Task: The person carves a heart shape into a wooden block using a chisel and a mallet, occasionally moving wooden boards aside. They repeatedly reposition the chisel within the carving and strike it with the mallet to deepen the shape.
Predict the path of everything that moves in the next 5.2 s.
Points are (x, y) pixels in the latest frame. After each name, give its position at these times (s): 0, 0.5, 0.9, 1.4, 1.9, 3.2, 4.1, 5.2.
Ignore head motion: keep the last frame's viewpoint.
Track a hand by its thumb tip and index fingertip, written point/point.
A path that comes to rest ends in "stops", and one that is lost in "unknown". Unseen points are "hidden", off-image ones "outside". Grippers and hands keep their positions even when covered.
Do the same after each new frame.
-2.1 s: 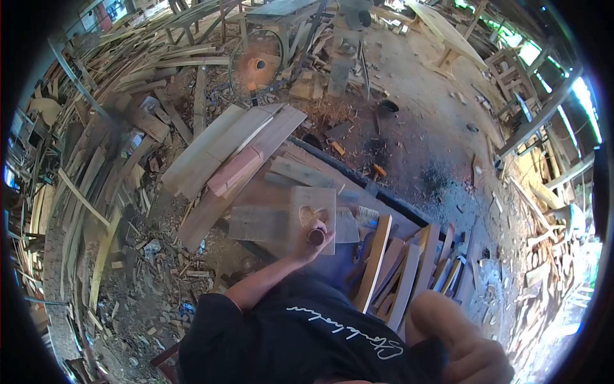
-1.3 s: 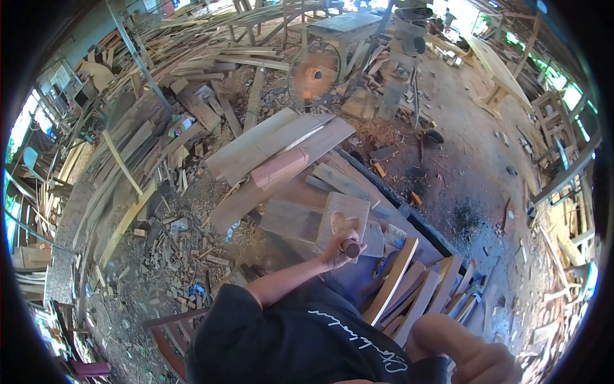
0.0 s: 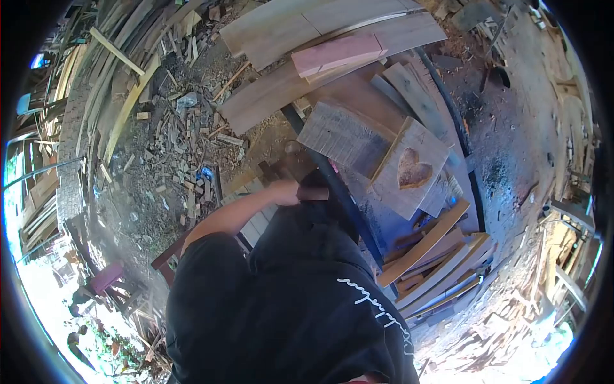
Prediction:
chisel with round wooden handle: (299, 193) (294, 187) (289, 186) (295, 202) (361, 231) (342, 192) (348, 191) (347, 216)
wooden block with carved heart: (411, 168) (411, 168) (411, 168) (411, 168) (411, 168) (389, 181) (394, 193) (385, 212)
long wooden stick mallet: (425, 244) (425, 244) (425, 244) (426, 245) (430, 251) (338, 252) (384, 250) (377, 268)
wide grey saw-marked board: (360, 150) (360, 150) (360, 150) (360, 150) (360, 150) (375, 144) (380, 140) (387, 144)
left hand: (297, 205)/(293, 195) (284, 197)/(287, 191) (278, 192)/(284, 187) (292, 212)/(295, 202) (361, 238)/(371, 235) (347, 205)/(371, 192) (357, 222)/(374, 209) (352, 231)/(367, 221)
right hand: (360, 276)/(361, 272) (335, 247)/(338, 238) (335, 245)/(341, 240) (395, 264)/(412, 270) (398, 269)/(415, 276) (324, 264)/(334, 254) (362, 262)/(368, 253) (339, 274)/(356, 271)

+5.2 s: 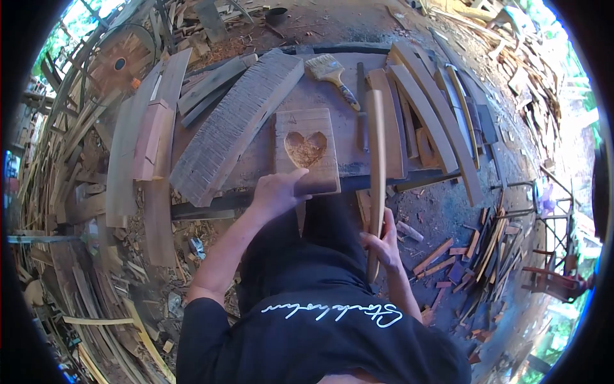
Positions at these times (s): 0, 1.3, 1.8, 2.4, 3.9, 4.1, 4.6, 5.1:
chisel with round wooden handle: (284, 196) (366, 152) (371, 163) (372, 164) (373, 154) (374, 154) (372, 149) (365, 155)
long wooden stick mallet: (377, 182) (427, 183) (469, 215) (492, 241) (483, 196) (505, 232) (431, 192) (411, 166)
left hand: (307, 198)/(302, 174) (382, 163)/(372, 150) (385, 172)/(374, 162) (383, 170)/(376, 161) (388, 158)/(378, 149) (389, 158)/(379, 149) (385, 154)/(379, 147) (378, 154)/(368, 149)
right hand: (361, 236)/(371, 213) (402, 241)/(419, 220) (406, 237)/(430, 228) (434, 243)/(462, 229) (413, 229)/(440, 210) (434, 236)/(465, 212) (395, 238)/(416, 221) (385, 239)/(412, 212)

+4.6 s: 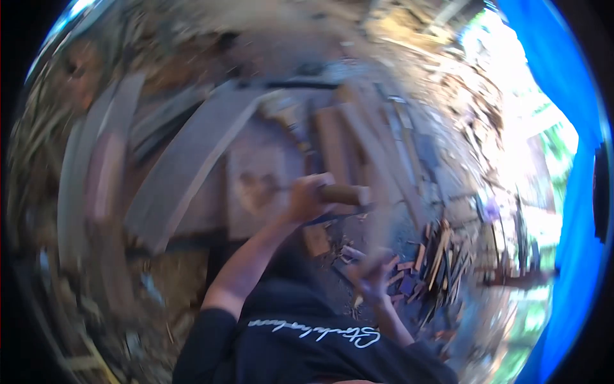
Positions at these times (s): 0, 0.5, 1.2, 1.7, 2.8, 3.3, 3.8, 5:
chisel with round wooden handle: (324, 193) (319, 199) (325, 205) (330, 212) (326, 206) (322, 196) (320, 198) (324, 214)
long wooden stick mallet: (380, 226) (362, 207) (388, 228) (400, 236) (404, 231) (428, 237) (434, 258) (396, 243)
left hand: (337, 197)/(331, 190) (331, 197)/(322, 194) (337, 207)/(332, 199) (342, 214)/(336, 206) (340, 207)/(332, 200) (336, 198)/(327, 191) (335, 201)/(327, 191) (340, 214)/(327, 209)
right hand: (350, 270)/(367, 252) (343, 274)/(365, 247) (349, 272)/(370, 256) (361, 268)/(381, 249) (365, 265)/(385, 245) (382, 265)/(401, 247) (380, 273)/(404, 254) (355, 276)/(376, 256)

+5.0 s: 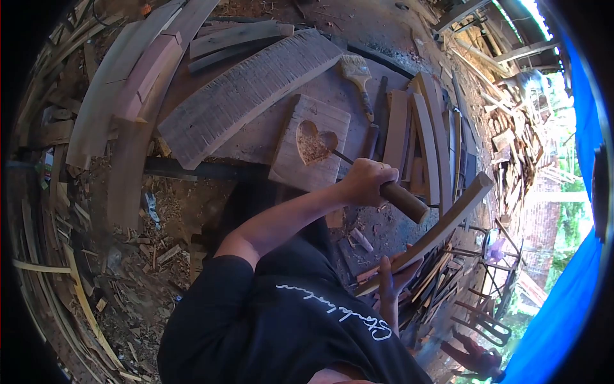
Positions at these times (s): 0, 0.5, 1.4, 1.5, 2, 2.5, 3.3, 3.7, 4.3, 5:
chisel with round wooden handle: (382, 186) (382, 174) (383, 178) (383, 179) (383, 171) (383, 180) (380, 180) (374, 187) (383, 183) (382, 173)
long wooden stick mallet: (432, 240) (425, 262) (476, 273) (466, 270) (424, 227) (461, 264) (460, 285) (462, 269) (467, 264) (469, 266)
left hand: (396, 192)/(388, 183) (392, 183)/(388, 171) (394, 186)/(390, 175) (394, 186)/(390, 176) (394, 181)/(390, 169) (393, 188)/(388, 178) (390, 190)/(385, 180) (380, 194)/(379, 186) (390, 190)/(388, 182) (392, 180)/(389, 168)
right hand: (383, 258)/(409, 246) (392, 263)/(422, 252) (418, 268)/(449, 254) (402, 266)/(428, 255) (391, 262)/(413, 248) (408, 264)/(434, 255) (415, 269)/(440, 259) (422, 262)/(448, 253) (425, 263)/(456, 249) (421, 263)/(453, 248)

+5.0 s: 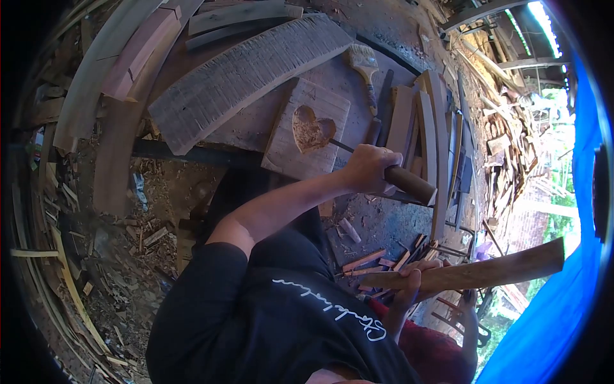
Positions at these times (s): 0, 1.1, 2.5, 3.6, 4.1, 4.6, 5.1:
chisel with round wooden handle: (385, 172) (380, 171) (390, 186) (380, 178) (379, 179) (377, 188) (377, 185)
long wooden stick mallet: (463, 276) (425, 232) (440, 242) (432, 231) (459, 286) (430, 242) (444, 245)
left hand: (394, 180)/(393, 168) (391, 178)/(390, 168) (397, 194)/(398, 184) (387, 187)/(388, 175) (386, 188)/(386, 178) (386, 196)/(383, 185) (384, 196)/(383, 184)
right hand: (417, 269)/(449, 256) (385, 248)/(408, 236) (398, 258)/(422, 243) (386, 260)/(412, 249) (405, 274)/(430, 261) (384, 259)/(411, 246) (393, 261)/(422, 246)

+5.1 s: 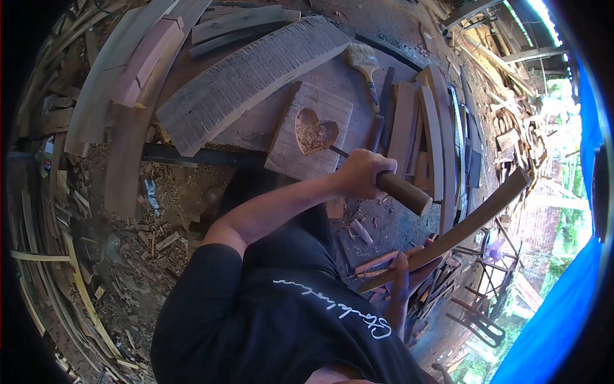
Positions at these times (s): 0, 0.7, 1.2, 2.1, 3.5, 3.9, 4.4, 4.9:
chisel with round wooden handle: (380, 179) (381, 179) (382, 177) (382, 166) (379, 160) (388, 169) (386, 165) (383, 169)
long wooden stick mallet: (451, 238) (442, 235) (447, 237) (479, 258) (428, 249) (445, 232) (454, 255) (481, 261)
left hand: (388, 189)/(386, 177) (386, 187)/(387, 178) (387, 185)/(387, 176) (390, 173)/(387, 164) (388, 169)/(385, 159) (395, 179)/(392, 168) (393, 172)/(388, 162) (391, 177)/(389, 167)
right hand: (399, 255)/(429, 240) (396, 254)/(423, 241) (398, 256)/(426, 241) (431, 255)/(464, 242) (401, 247)/(429, 236) (400, 252)/(426, 237) (409, 258)/(437, 246) (437, 258)/(470, 245)

